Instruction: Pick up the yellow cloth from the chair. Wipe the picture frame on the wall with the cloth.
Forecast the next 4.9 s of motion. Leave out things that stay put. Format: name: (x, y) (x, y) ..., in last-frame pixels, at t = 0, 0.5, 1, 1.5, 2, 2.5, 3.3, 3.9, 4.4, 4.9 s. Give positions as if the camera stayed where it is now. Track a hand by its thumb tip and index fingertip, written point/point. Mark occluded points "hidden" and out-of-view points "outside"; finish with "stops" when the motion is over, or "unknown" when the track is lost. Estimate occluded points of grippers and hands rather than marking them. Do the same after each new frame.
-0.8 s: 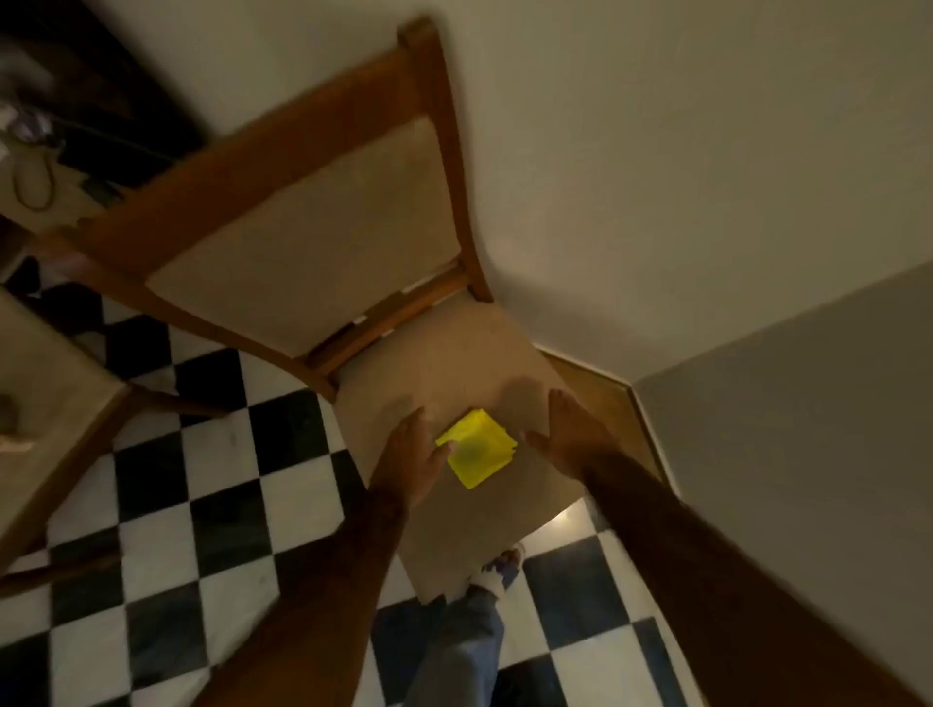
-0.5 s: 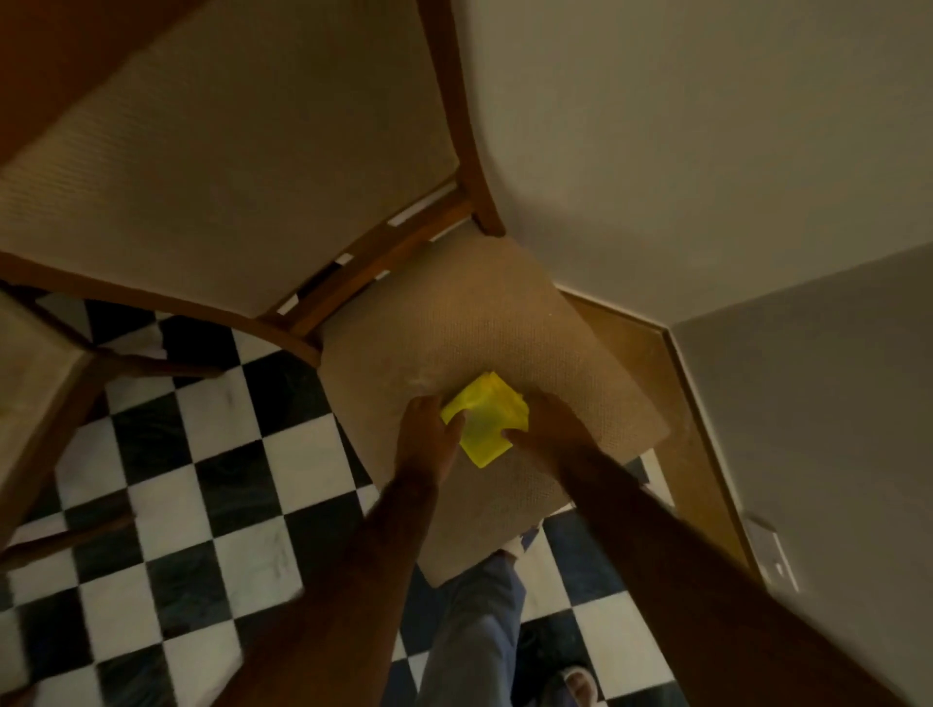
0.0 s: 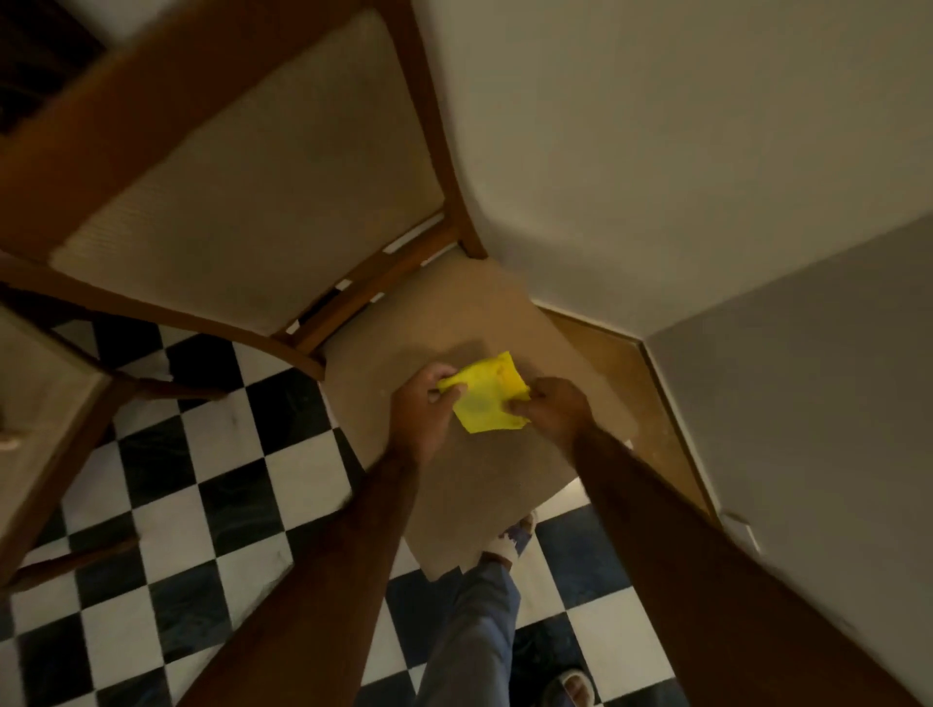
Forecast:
folded yellow cloth: (487, 394) outside hidden hidden hidden hidden hidden hidden hidden hidden
left hand: (461, 390)/(458, 378) (883, 86)/(838, 59) unknown
right hand: (502, 405)/(517, 408) outside unknown

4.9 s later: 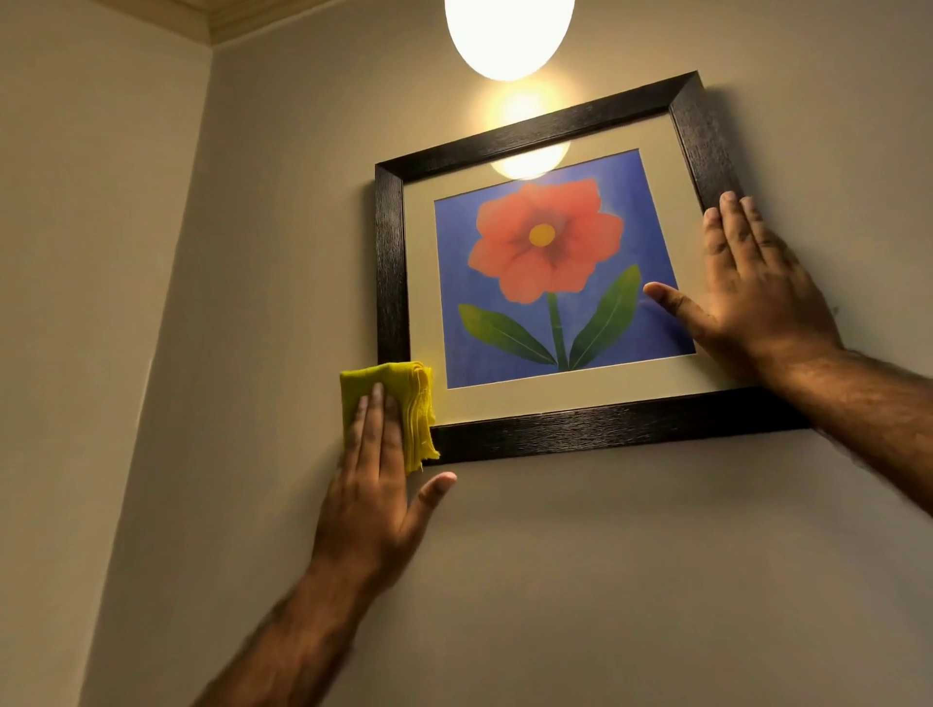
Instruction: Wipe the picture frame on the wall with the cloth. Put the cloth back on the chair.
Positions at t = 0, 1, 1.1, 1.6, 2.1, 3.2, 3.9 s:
folded yellow cloth: (391, 413) (391, 368) (392, 369) (387, 370) (280, 409) hidden hidden
left hand: (443, 466)/(389, 394) (425, 392)/(388, 355) (393, 357)/(383, 346) (370, 356)/(358, 349) (257, 396)/(255, 392) unknown
right hand: (655, 285)/(724, 208) (655, 284)/(726, 207) (655, 285)/(726, 207) (663, 287)/(728, 215) (279, 448)/(336, 389) unknown

